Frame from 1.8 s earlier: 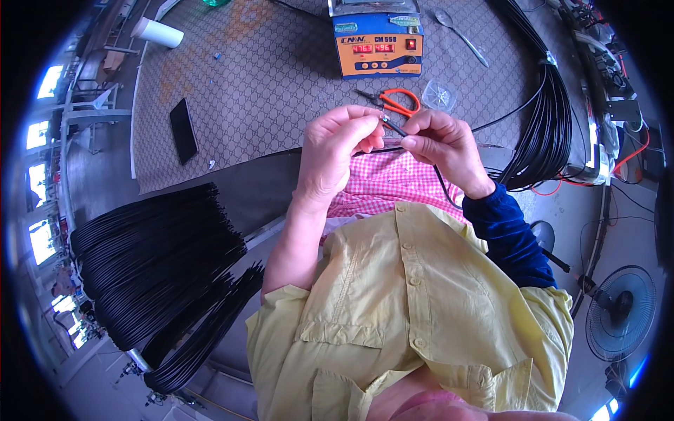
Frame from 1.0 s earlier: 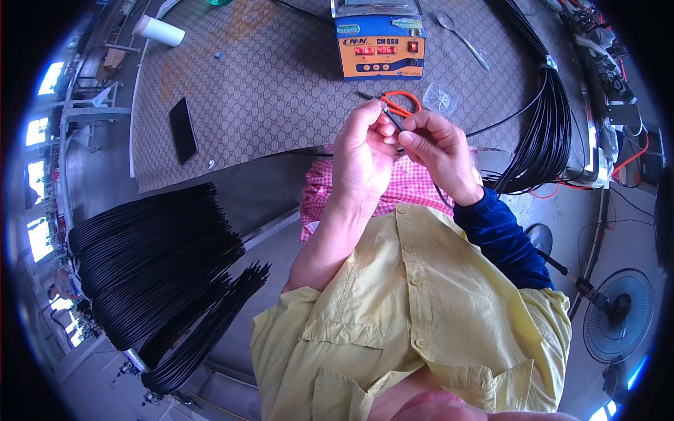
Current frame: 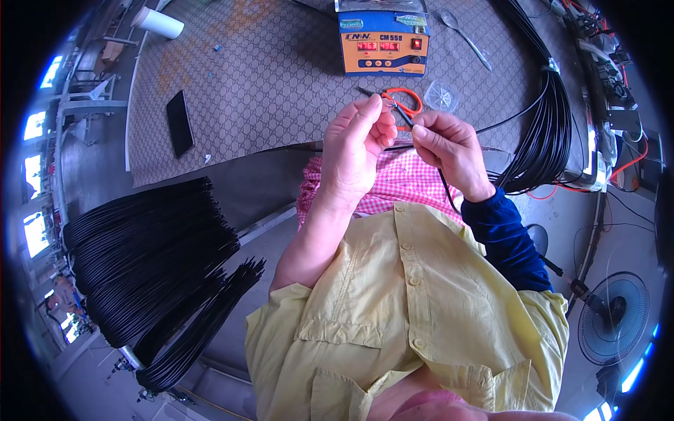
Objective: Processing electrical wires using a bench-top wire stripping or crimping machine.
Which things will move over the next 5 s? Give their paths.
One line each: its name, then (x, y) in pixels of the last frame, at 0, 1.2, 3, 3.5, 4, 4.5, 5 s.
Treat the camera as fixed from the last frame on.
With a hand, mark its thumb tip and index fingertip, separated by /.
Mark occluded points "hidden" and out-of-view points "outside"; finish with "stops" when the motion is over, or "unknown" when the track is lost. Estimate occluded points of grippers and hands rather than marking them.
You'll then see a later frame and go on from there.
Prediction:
black cable with stripped end: (411, 122) (416, 126) (404, 119) (406, 108) (424, 51) outside outside
left hand: (370, 100)/(382, 105) (385, 101)/(389, 107) (364, 93)/(382, 102) (368, 89)/(385, 91) (368, 95)/(381, 95) (358, 123)/(362, 123) (359, 125)/(362, 126)
right hand: (420, 127)/(414, 129) (427, 132)/(424, 133) (417, 123)/(413, 121) (421, 113)/(415, 110) (434, 55)/(427, 46) outside outside

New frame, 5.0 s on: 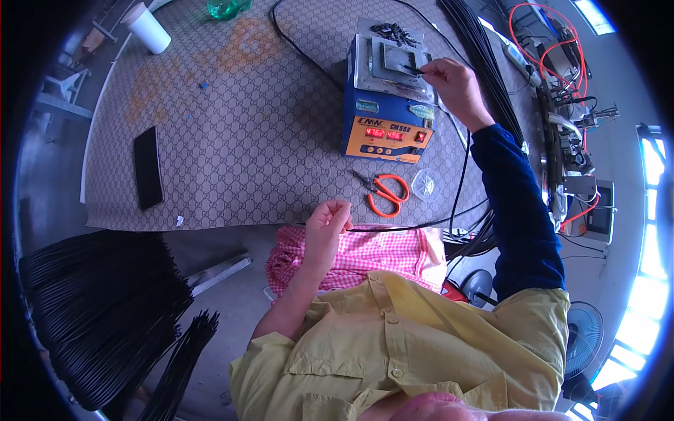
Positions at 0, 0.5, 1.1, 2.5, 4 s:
black cable with stripped end: (419, 72) (422, 66) (417, 64) (417, 62) (445, 195)
left hand: (346, 206)/(348, 206) (346, 206)/(349, 205) (345, 207)/(350, 206) (345, 209)/(349, 207) (400, 198)/(407, 191)
right hand: (428, 75)/(426, 69) (432, 66)/(429, 61) (428, 60)/(425, 58) (424, 54)/(423, 53) (445, 196)/(442, 185)

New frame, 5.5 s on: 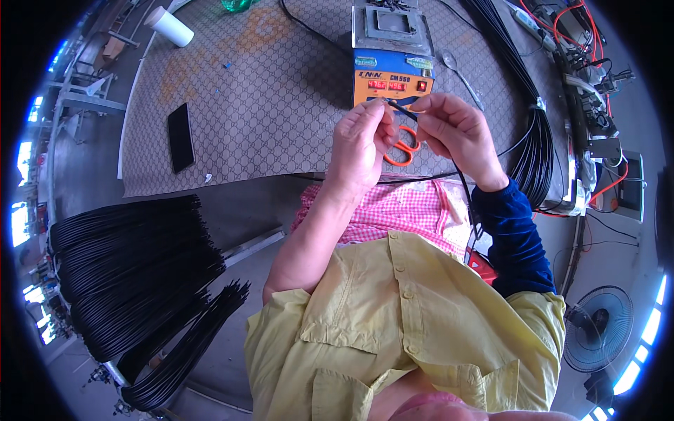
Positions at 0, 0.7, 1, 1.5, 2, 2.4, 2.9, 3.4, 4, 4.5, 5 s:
black cable with stripped end: (412, 116) (417, 36) (413, 36) (412, 35) (413, 34) (426, 45) (461, 79) (439, 47) (416, 36) (415, 35) (439, 46)
left hand: (376, 102)/(390, 113) (375, 135)/(379, 136) (373, 139)/(376, 141) (371, 143)/(374, 143) (370, 143)/(374, 144) (374, 144)/(378, 145) (388, 155)/(390, 156) (379, 166)/(380, 166) (381, 205)/(382, 193) (378, 207)/(377, 191) (377, 199)/(378, 183)
right hand: (426, 117)/(418, 109) (422, 38)/(421, 35) (418, 35)/(419, 34) (418, 35)/(417, 33) (418, 34)/(417, 32) (437, 49)/(426, 44) (469, 84)/(463, 77) (446, 56)/(439, 46) (425, 39)/(417, 31) (426, 38)/(417, 31) (449, 54)/(440, 45)

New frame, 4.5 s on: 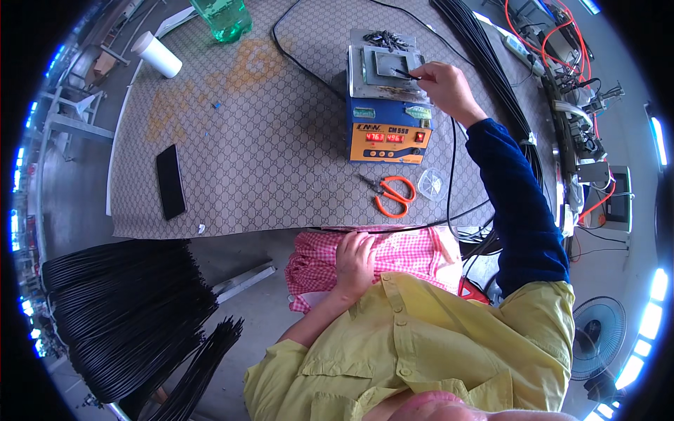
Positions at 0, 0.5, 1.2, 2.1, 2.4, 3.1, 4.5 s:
black cable with stripped end: (412, 77) (439, 94) (484, 252) hidden hidden hidden hidden
black cable with stripped end: (398, 230) (398, 230) (374, 257) (403, 222) (403, 237) (426, 243) (418, 250)
left hand: (373, 253)/(372, 238) (371, 244)/(372, 229) (393, 260)/(397, 253) (354, 252)/(346, 253) (386, 258)/(374, 257) (405, 268)/(404, 272) (407, 250)/(413, 242)
right hand: (423, 80)/(414, 72) (449, 102)/(440, 92) (496, 256)/(496, 254) (460, 218)/(461, 219) (428, 245)/(427, 244) (439, 244)/(440, 244) (426, 251)/(420, 256)

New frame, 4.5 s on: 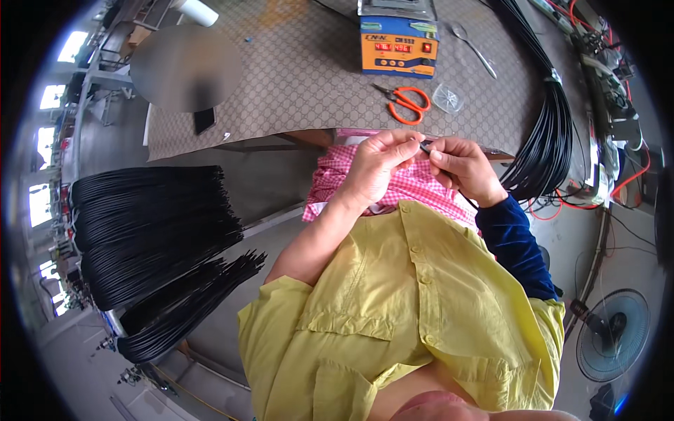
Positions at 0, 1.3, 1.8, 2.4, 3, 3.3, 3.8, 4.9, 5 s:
left hand: (413, 144)/(419, 138) (412, 144)/(419, 140) (412, 150)/(414, 144) (409, 142)/(419, 142) (406, 133)/(415, 144) (407, 134)/(417, 142) (404, 136)/(415, 136) stops
right hand: (435, 150)/(429, 157) (437, 157)/(430, 164) (428, 161)/(430, 162) stops

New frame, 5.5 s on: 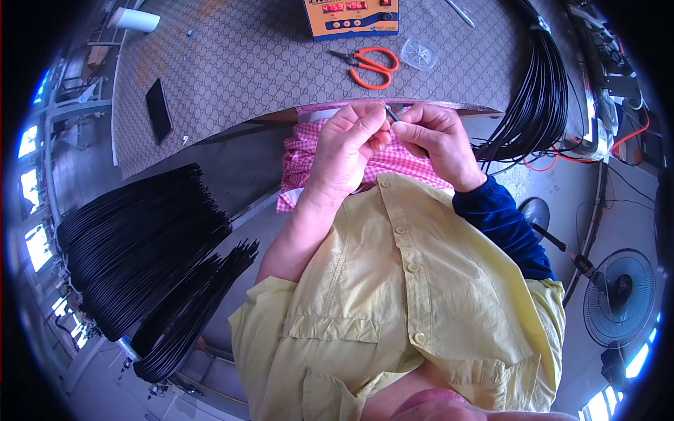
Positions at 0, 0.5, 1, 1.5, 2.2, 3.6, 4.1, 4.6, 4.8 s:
black cable with stripped end: (395, 117) (401, 120) (400, 127) (400, 110) (403, 107) (400, 106) (404, 104) (433, 71) (445, 57)
left hand: (370, 109)/(382, 111) (382, 113)/(390, 108) (381, 115)/(386, 116) (377, 100)/(387, 101) (371, 96)/(390, 110) (381, 99)/(387, 98) (384, 97)/(390, 102) (372, 101)/(378, 97) (362, 110)/(367, 108)
right hand: (401, 124)/(400, 129) (411, 120)/(402, 134) (410, 128)/(407, 136) (412, 115)/(405, 115) (415, 112)/(408, 114) (410, 114)/(408, 111) (414, 108)/(408, 111) (442, 78)/(442, 76) (455, 60)/(455, 56)

